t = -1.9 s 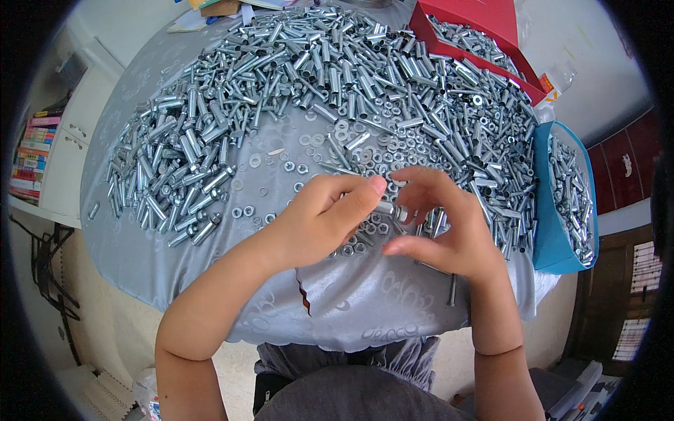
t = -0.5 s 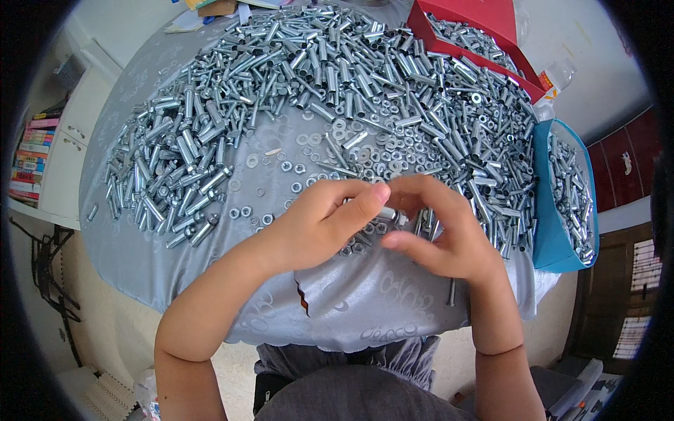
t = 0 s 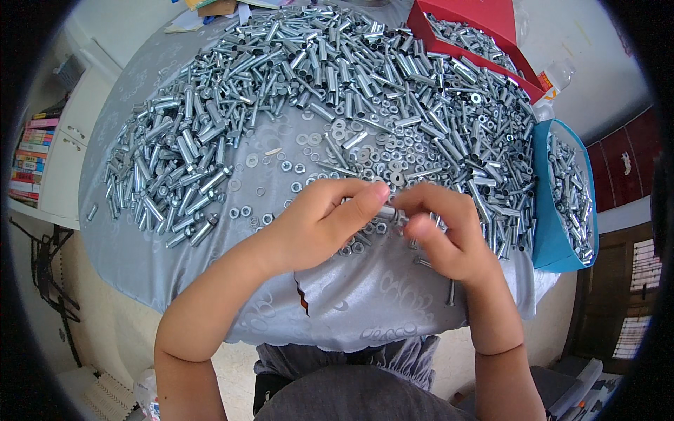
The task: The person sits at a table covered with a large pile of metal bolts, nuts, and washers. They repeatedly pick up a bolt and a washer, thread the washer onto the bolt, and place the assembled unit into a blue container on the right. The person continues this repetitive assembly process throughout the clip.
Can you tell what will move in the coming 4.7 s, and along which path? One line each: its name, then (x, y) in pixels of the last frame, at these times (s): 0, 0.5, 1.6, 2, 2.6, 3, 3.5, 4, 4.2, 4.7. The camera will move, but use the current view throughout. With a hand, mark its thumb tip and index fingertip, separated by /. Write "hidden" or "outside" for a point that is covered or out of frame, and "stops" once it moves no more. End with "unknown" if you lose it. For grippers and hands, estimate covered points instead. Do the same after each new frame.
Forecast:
silver sleeve anchor bolt with nut: (386, 213) (385, 210) (377, 218) (365, 188) hidden hidden hidden hidden hidden hidden
small flat metal washer: hidden hidden hidden hidden hidden (355, 179) (366, 163) (356, 151) (372, 155) (373, 165)
left hand: (382, 193)/(382, 215) (382, 193)/(384, 209) (394, 225)/(365, 221) (359, 191)/(339, 192) (311, 123)/(305, 121) (353, 193)/(355, 174) (365, 180)/(362, 160) (358, 163)/(356, 145) (366, 167)/(366, 149) (369, 174)/(369, 157)
right hand: (397, 223)/(398, 213) (390, 226)/(397, 206) (403, 205)/(418, 256) (425, 190)/(420, 232) (462, 143)/(451, 169) (494, 129)/(484, 148) (465, 169)/(470, 162) (457, 192)/(459, 181) (440, 192)/(446, 169) (413, 206)/(418, 181)

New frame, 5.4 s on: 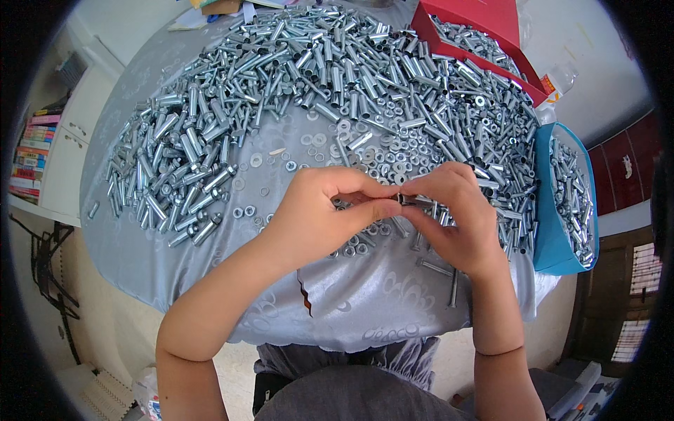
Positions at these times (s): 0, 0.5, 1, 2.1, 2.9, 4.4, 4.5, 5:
small flat metal washer: (400, 198) (388, 190) (374, 183) hidden hidden hidden hidden hidden
silver bolt with sleeve: (418, 200) (408, 193) (398, 187) (351, 170) stops
left hand: (389, 211)/(387, 195) (390, 219)/(393, 202) (374, 186)/(375, 181) (340, 140)/(335, 180) (342, 140)/(333, 186) (342, 136)/(322, 189) stops
right hand: (409, 211)/(412, 189) (410, 229)/(400, 204) (412, 204)/(421, 191) (381, 233)/(375, 218) (380, 234)/(379, 220) (463, 209)/(461, 201) (457, 218)/(453, 209) (445, 225)/(442, 211)

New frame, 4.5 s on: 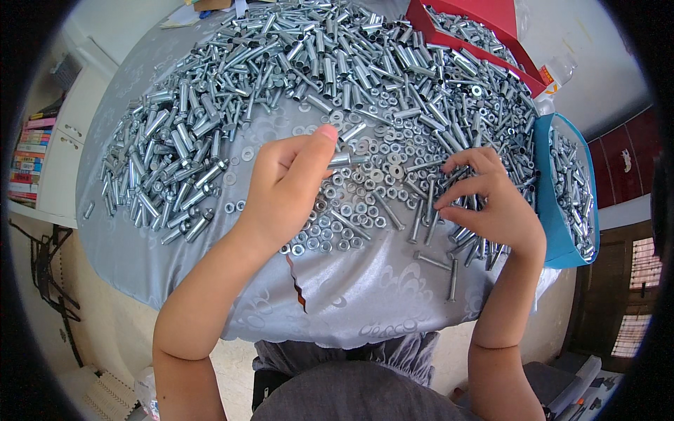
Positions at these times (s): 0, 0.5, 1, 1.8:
right hand: (455, 210)/(450, 201) (442, 217)/(438, 203) (444, 219)/(442, 206) (446, 225)/(445, 209)

